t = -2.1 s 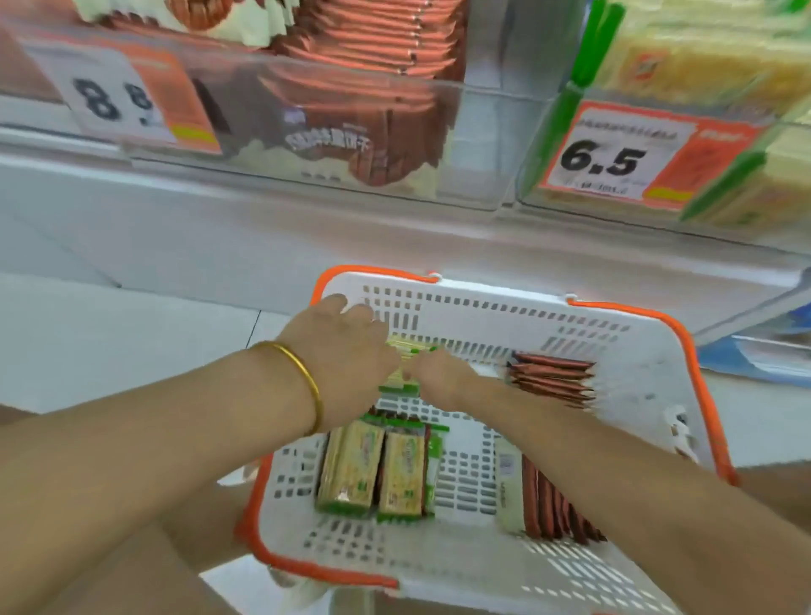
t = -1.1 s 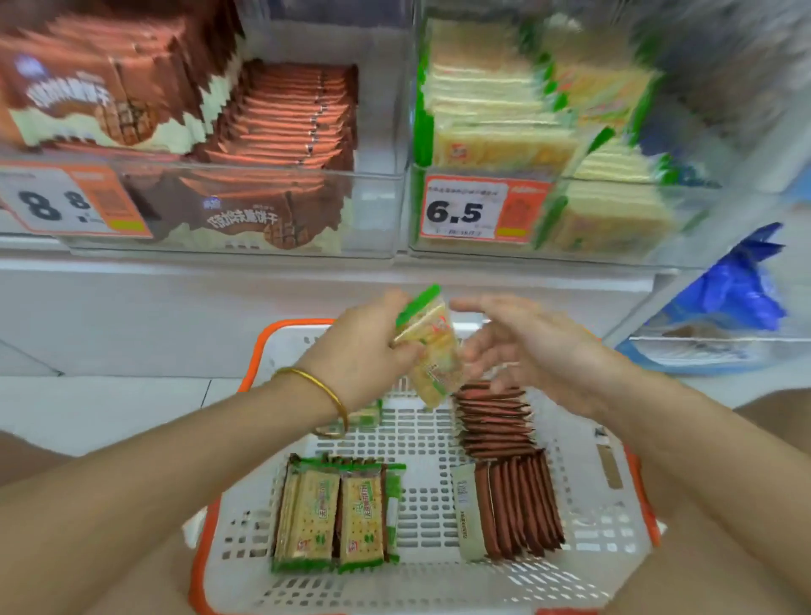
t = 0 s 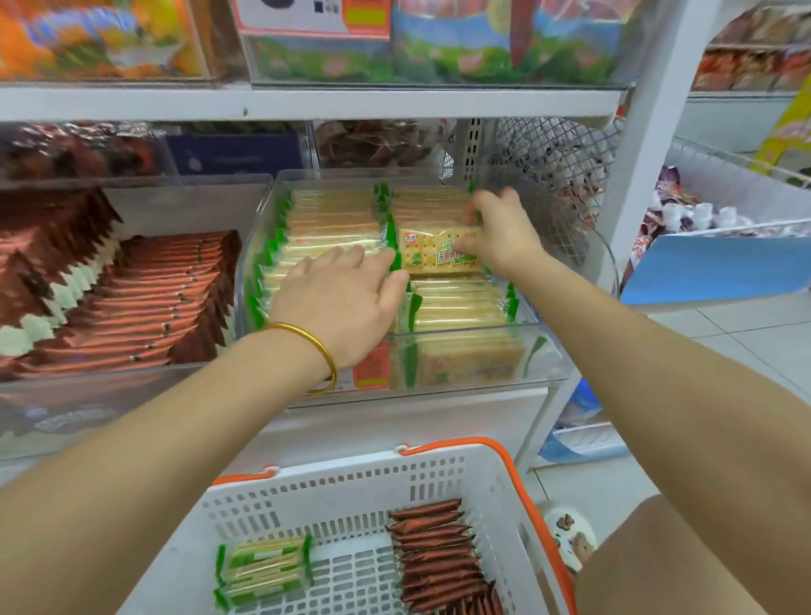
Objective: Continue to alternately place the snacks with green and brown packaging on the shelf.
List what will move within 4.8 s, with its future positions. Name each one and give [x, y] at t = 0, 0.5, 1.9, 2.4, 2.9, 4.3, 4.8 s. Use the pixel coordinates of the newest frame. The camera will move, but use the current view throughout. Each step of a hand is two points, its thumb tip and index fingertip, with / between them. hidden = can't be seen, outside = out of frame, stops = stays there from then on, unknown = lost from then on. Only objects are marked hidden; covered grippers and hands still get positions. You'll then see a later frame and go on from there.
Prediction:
green-edged cracker packet: [262, 590] [262, 590] [279, 557] [458, 355] [445, 250] hidden hidden
left hand: [404, 267]/[395, 240] [274, 413]/[293, 388] [308, 569]/[291, 525] [400, 320]/[384, 301] [391, 265]/[376, 277] outside/[122, 603] [154, 613]/[156, 585]
right hand: [452, 244]/[467, 220] [419, 317]/[424, 301] [286, 534]/[270, 540] [474, 352]/[475, 339] [464, 237]/[463, 214] [302, 601]/[287, 589] [265, 590]/[259, 592]

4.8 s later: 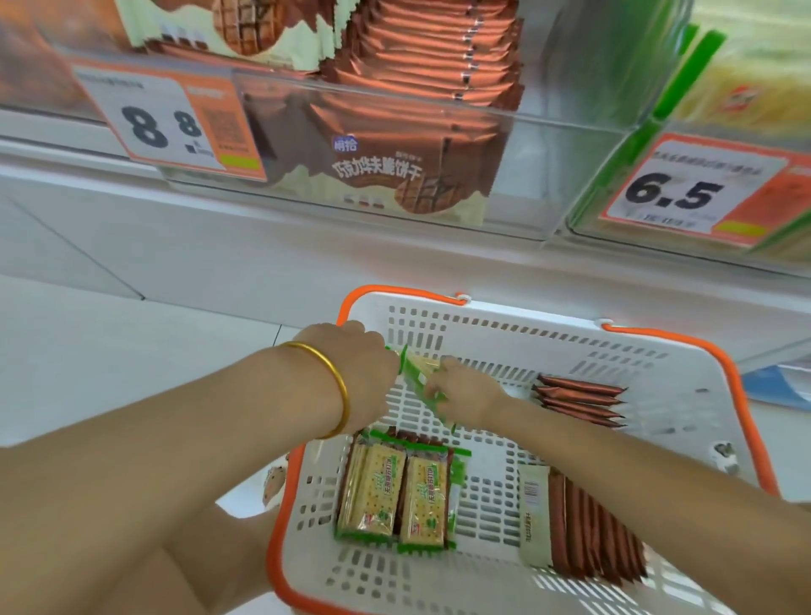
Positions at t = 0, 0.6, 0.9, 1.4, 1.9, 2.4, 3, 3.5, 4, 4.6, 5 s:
green-edged cracker packet: [424, 380] outside outside outside outside outside outside outside outside hidden hidden
green-edged cracker packet: [423, 366] [423, 366] [423, 366] [423, 366] [423, 366] [423, 366] [419, 364] [755, 392] outside outside outside
left hand: [400, 387]/[389, 363] outside outside outside outside [412, 391]/[413, 368] [399, 398]/[403, 375] [757, 399]/[786, 337] outside outside outside
right hand: [440, 397]/[428, 396] outside outside outside outside [447, 398]/[422, 377] [448, 398]/[440, 379] [789, 385]/[746, 368] outside outside outside

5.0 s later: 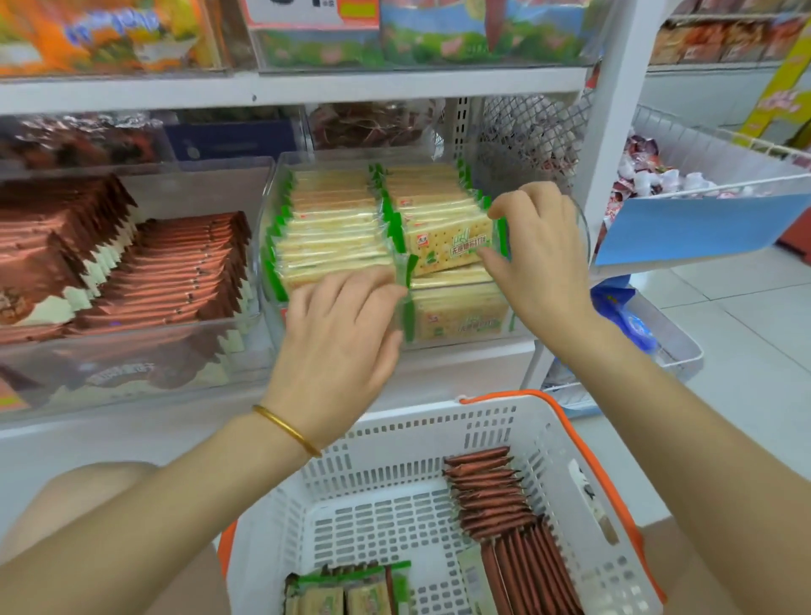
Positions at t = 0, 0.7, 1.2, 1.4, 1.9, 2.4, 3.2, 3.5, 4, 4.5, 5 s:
green-edged cracker packet: [367, 599] outside [386, 513] [426, 449] [486, 230] [462, 259] [454, 256] hidden hidden hidden hidden
brown chocolate waffle packet: [480, 580] [480, 580] [480, 580] [480, 580] [480, 580] [480, 580] [480, 580] [480, 580] [480, 580] outside outside
left hand: [392, 333]/[397, 295] [358, 499]/[361, 475] [376, 500]/[374, 452] [408, 459]/[408, 429] [446, 207]/[454, 184] [432, 226]/[427, 228] [223, 509]/[244, 487] [175, 561]/[189, 537] [181, 551]/[200, 536] outside/[191, 598] outside/[194, 568]
right hand: [481, 248]/[497, 215] outside/[354, 569] [404, 495]/[408, 480] [453, 428]/[447, 398] [504, 220]/[528, 194] [464, 258]/[505, 223] [305, 468]/[298, 463] [343, 499]/[330, 502] [337, 551]/[321, 532] outside outside

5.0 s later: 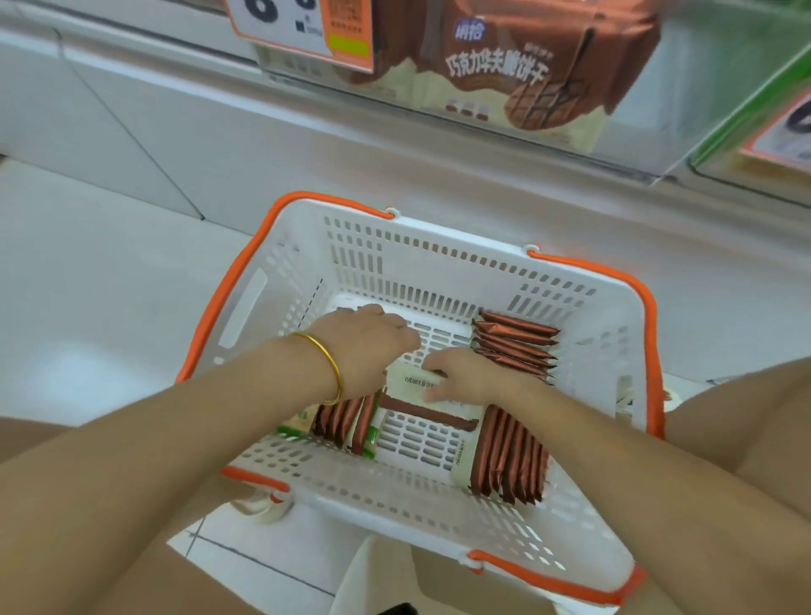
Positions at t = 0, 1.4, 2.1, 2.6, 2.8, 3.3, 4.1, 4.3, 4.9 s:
brown chocolate waffle packet: [428, 396] outside outside outside outside outside hidden hidden hidden
brown chocolate waffle packet: [474, 457] [474, 457] [474, 457] [467, 463] [471, 467] [463, 346] outside outside outside
left hand: [391, 364]/[424, 335] [310, 47]/outside [427, 285]/[455, 246] [452, 366]/[483, 312] [453, 369]/[480, 319] [442, 286]/[437, 277] [302, 36]/outside [307, 35]/outside [429, 262]/[449, 233]
right hand: [422, 392]/[433, 390] outside [485, 358]/[467, 354] [488, 453]/[460, 437] [485, 441]/[474, 443] [458, 323]/[458, 318] outside outside [506, 272]/[500, 259]

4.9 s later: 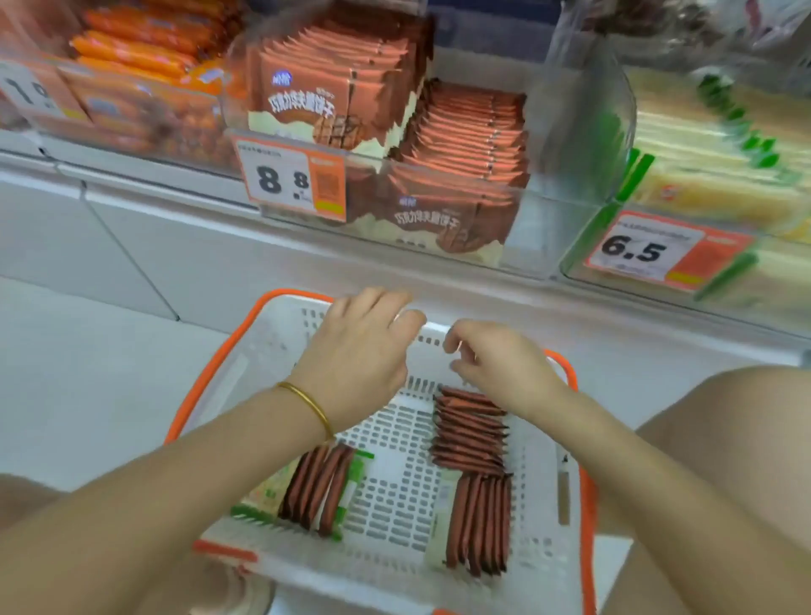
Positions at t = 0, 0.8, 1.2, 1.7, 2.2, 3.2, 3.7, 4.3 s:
brown chocolate waffle packet: [445, 519] [438, 524] [423, 399] [346, 79] [309, 115] stops
brown chocolate waffle packet: hidden hidden hidden [454, 388] [454, 388] [463, 411] [463, 418] [383, 242]
left hand: [392, 351]/[406, 328] [405, 439]/[417, 413] [409, 342]/[415, 338] [305, 197]/[299, 147] [322, 189]/[311, 149] [388, 359]/[403, 336] [406, 386]/[421, 355] [356, 223]/[361, 223]
right hand: [453, 355]/[447, 346] [461, 504]/[454, 508] [442, 391]/[438, 370] [386, 84]/[397, 54] [384, 109]/[413, 67] [487, 433]/[473, 430] [467, 397]/[462, 412] [414, 286]/[418, 286]

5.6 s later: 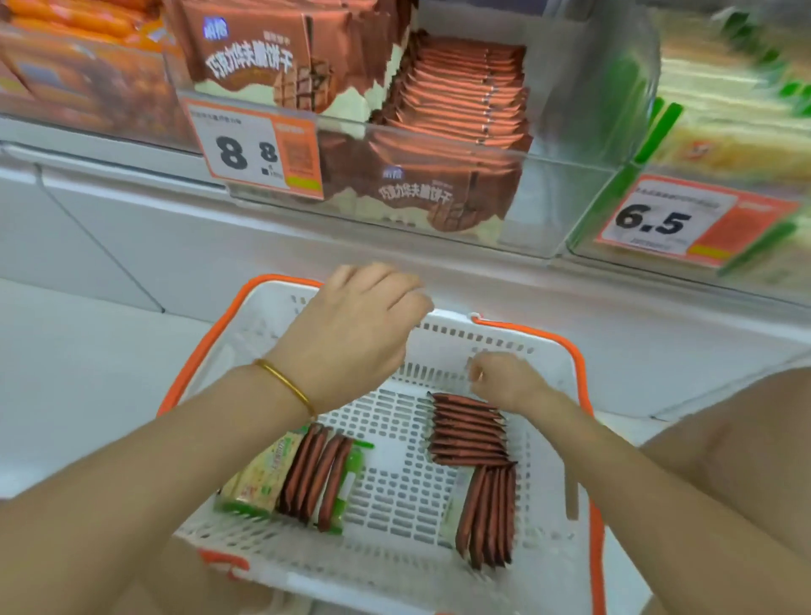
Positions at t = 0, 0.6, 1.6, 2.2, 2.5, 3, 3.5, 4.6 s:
brown chocolate waffle packet: [464, 401] [455, 399] [480, 69] outside outside outside outside outside
brown chocolate waffle packet: hidden hidden [467, 409] [467, 409] [467, 409] [467, 409] [467, 409] [453, 359]
left hand: [387, 329]/[411, 311] [388, 366]/[399, 360] [375, 77]/[372, 18] [443, 163]/[436, 158] [446, 165]/[439, 160] [436, 169]/[434, 153] [458, 316]/[481, 298] [439, 316]/[421, 253]
right hand: [477, 380]/[473, 377] [472, 409]/[465, 398] [520, 117]/[539, 85] outside [510, 1]/outside outside [477, 396]/[473, 395] [465, 342]/[453, 343]

